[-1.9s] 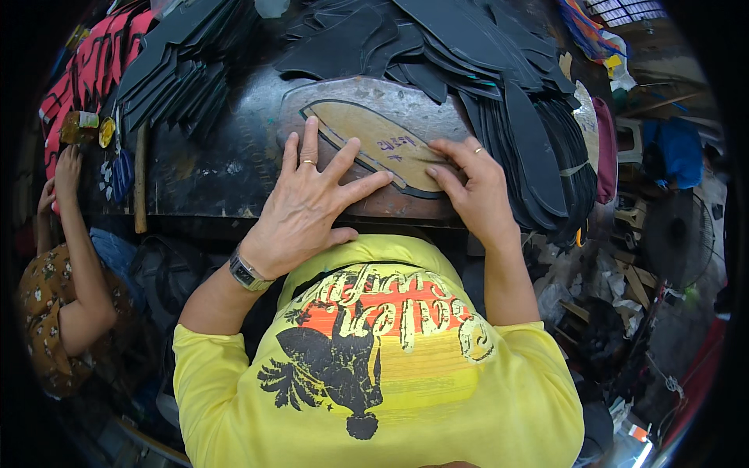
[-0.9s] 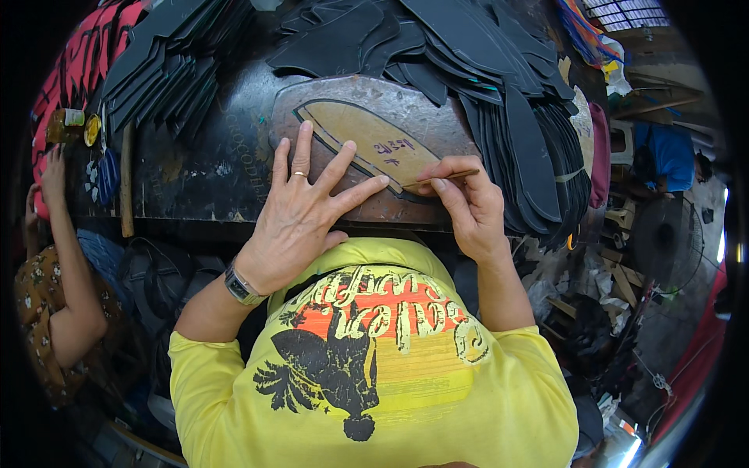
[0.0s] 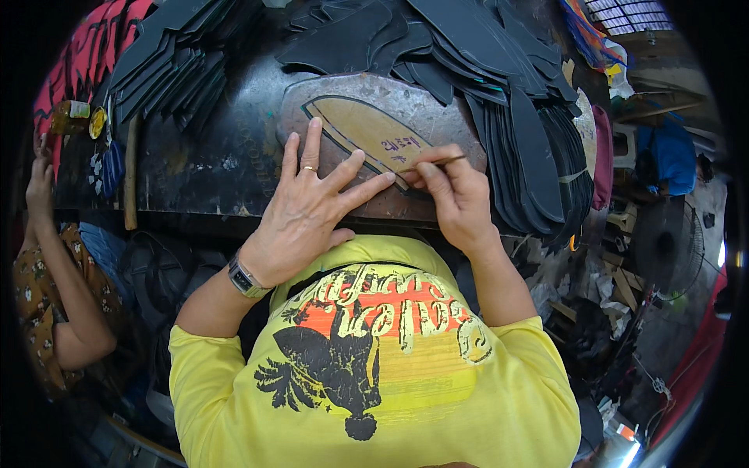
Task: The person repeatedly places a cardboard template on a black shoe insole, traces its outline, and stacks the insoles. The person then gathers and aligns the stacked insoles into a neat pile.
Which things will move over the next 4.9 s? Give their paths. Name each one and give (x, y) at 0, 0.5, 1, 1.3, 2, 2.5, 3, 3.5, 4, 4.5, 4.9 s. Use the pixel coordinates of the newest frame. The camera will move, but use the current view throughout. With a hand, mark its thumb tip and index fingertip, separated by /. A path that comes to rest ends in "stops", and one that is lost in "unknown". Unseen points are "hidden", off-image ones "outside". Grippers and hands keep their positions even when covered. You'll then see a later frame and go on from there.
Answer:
brown cardboard template: (384, 139) (384, 139) (384, 139) (384, 139) (384, 139) (384, 139) (384, 139) (384, 139) (392, 146) (506, 15) (439, 65)
thin marking pen: (431, 164) (422, 145) (388, 128) (380, 131) (361, 122) (370, 86) (348, 95) hidden hidden hidden hidden
single black insole: (384, 142) (384, 142) hidden hidden hidden hidden hidden hidden (384, 148) (475, 20) (483, 29)
right hand: (418, 167)/(412, 161) (407, 149)/(399, 145) (376, 134)/(371, 129) (365, 139)/(363, 132) (351, 124)/(348, 115) (350, 94)/(346, 93) (331, 102)/(332, 92) (325, 98)/(328, 91) (413, 167)/(431, 141) (510, 59)/(513, 50) (485, 107)/(478, 97)

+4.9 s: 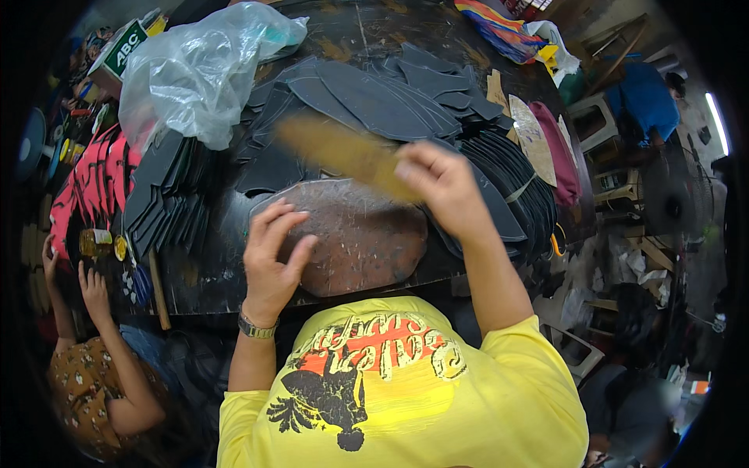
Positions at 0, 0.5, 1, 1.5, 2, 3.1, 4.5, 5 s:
brown cardboard template: (349, 154) (339, 238) (339, 236) (354, 231) (351, 232) (344, 232) (364, 231) (364, 231)
left hand: (310, 242)/(303, 217) (331, 242)/(318, 206) (313, 230)/(299, 202) (305, 227)/(297, 205) (312, 233)/(303, 206) (314, 251)/(306, 226) (364, 184)/(366, 145) (366, 181)/(361, 140)
right hand: (400, 172)/(396, 164) (368, 238)/(369, 218) (373, 230)/(366, 210) (414, 206)/(409, 194) (403, 209)/(390, 199) (376, 212)/(366, 197) (428, 102)/(432, 94) (390, 102)/(409, 97)

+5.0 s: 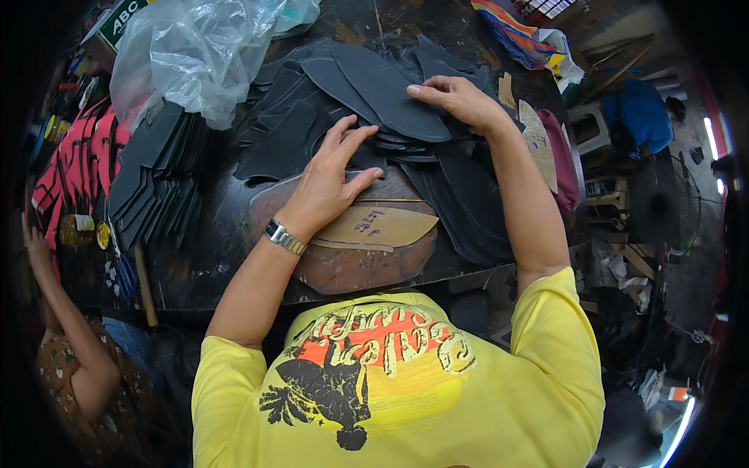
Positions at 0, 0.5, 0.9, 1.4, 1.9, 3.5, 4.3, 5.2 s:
single black insole: (392, 94) (385, 97) (417, 93) (378, 109) (391, 110) hidden hidden hidden
stack of black insoles with teal edges: (380, 99) (370, 102) (391, 101) (379, 107) (396, 109) (424, 179) (343, 219) (337, 213)
left hand: (376, 174)/(374, 130) (361, 156)/(361, 131) (362, 151)/(355, 121) (351, 147)/(351, 114) (358, 147)/(361, 113) (327, 184)/(361, 165) (324, 252)/(310, 208) (320, 253)/(225, 214)
right hand: (406, 94)/(421, 91) (386, 126)/(401, 78) (409, 114)/(426, 82) (374, 126)/(396, 100) (383, 143)/(400, 99) (436, 257)/(392, 201) (378, 292)/(368, 212) (371, 276)/(368, 184)

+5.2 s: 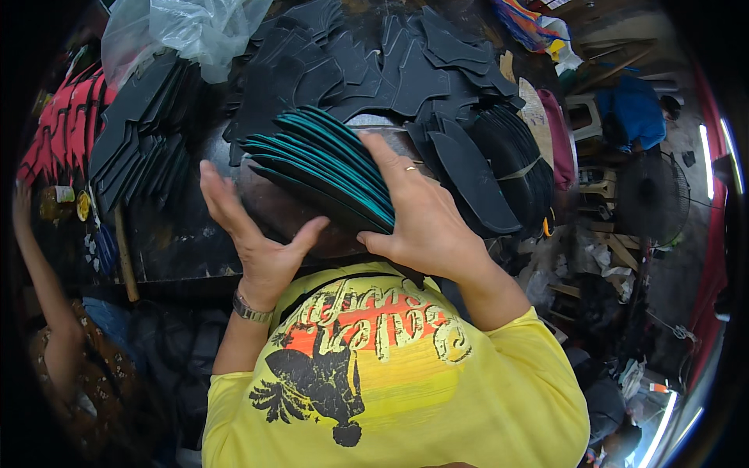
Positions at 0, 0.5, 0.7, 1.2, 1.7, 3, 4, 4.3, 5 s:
stack of black insoles with teal edges: (334, 173) (338, 214) (344, 212) (348, 209) (348, 207) (345, 203) stops
left hand: (316, 213)/(216, 166) (341, 247)/(357, 190) (342, 243)/(362, 185) (338, 243)/(358, 189) (332, 242)/(358, 194) (330, 240)/(354, 207) (328, 241)/(359, 212) (330, 241)/(360, 212) (322, 243)/(346, 217)
right hand: (368, 240)/(370, 142) (384, 201)/(368, 178) (386, 203)/(373, 178) (393, 188)/(375, 169) (401, 185)/(382, 166) (398, 206)/(385, 180) (394, 222)/(383, 192) (397, 226)/(385, 194) (390, 252)/(387, 206)

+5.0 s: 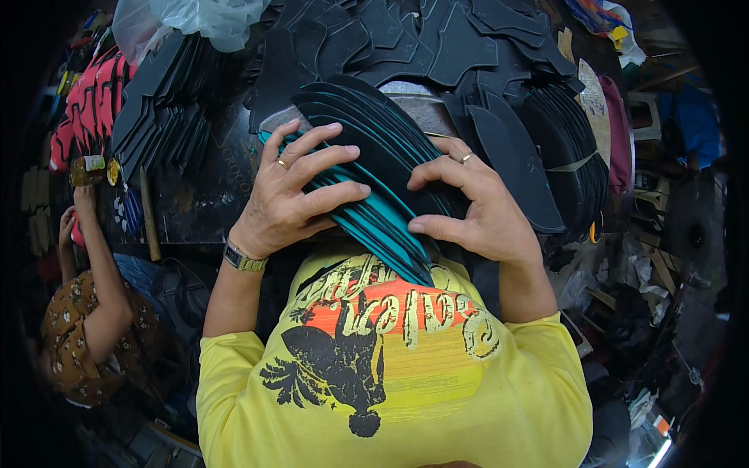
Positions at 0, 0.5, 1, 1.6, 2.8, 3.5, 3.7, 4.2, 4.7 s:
stack of black insoles with teal edges: (372, 174) (372, 175) (374, 175) (372, 174) (372, 174) (337, 180) (337, 185) (348, 187) (353, 176)
left hand: (343, 218)/(366, 194) (348, 216)/(376, 193) (351, 217)/(378, 187) (354, 213)/(381, 175) (359, 213)/(368, 142) (306, 235)/(260, 114) (279, 197)/(277, 114) (318, 217)/(319, 117) (341, 213)/(329, 131)
right hand: (411, 237)/(412, 186) (423, 215)/(416, 183) (407, 237)/(408, 198) (407, 235)/(401, 204) (408, 231)/(391, 187) (408, 243)/(377, 149) (397, 244)/(363, 158) (407, 233)/(371, 154) (394, 227)/(368, 128)

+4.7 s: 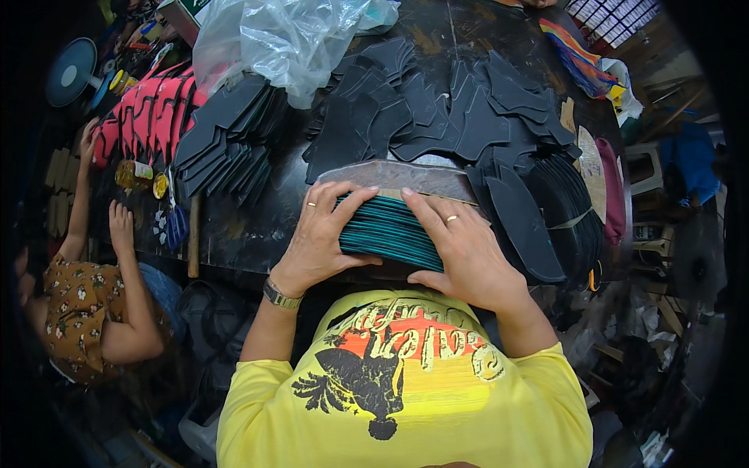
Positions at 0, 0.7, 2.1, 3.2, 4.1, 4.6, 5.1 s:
stack of black insoles with teal edges: (389, 230) (447, 134) (443, 89) (433, 88) stops
stack of angular black cut pieces: (228, 140) (228, 140) (237, 139) (231, 136) (230, 135) (235, 130) (251, 127)
left hand: (376, 261)/(376, 190) (338, 209)/(286, 163) (161, 152)/(191, 138) (181, 168)/(214, 154) (179, 163)/(227, 152) (168, 154)/(231, 133) (231, 144)/(249, 136)
right hand: (420, 275)/(409, 192) (473, 186)/(477, 120) (435, 70)/(475, 45) (243, 180)/(232, 147) (238, 175)/(240, 135) (258, 164)/(248, 137) (262, 155)/(289, 97)

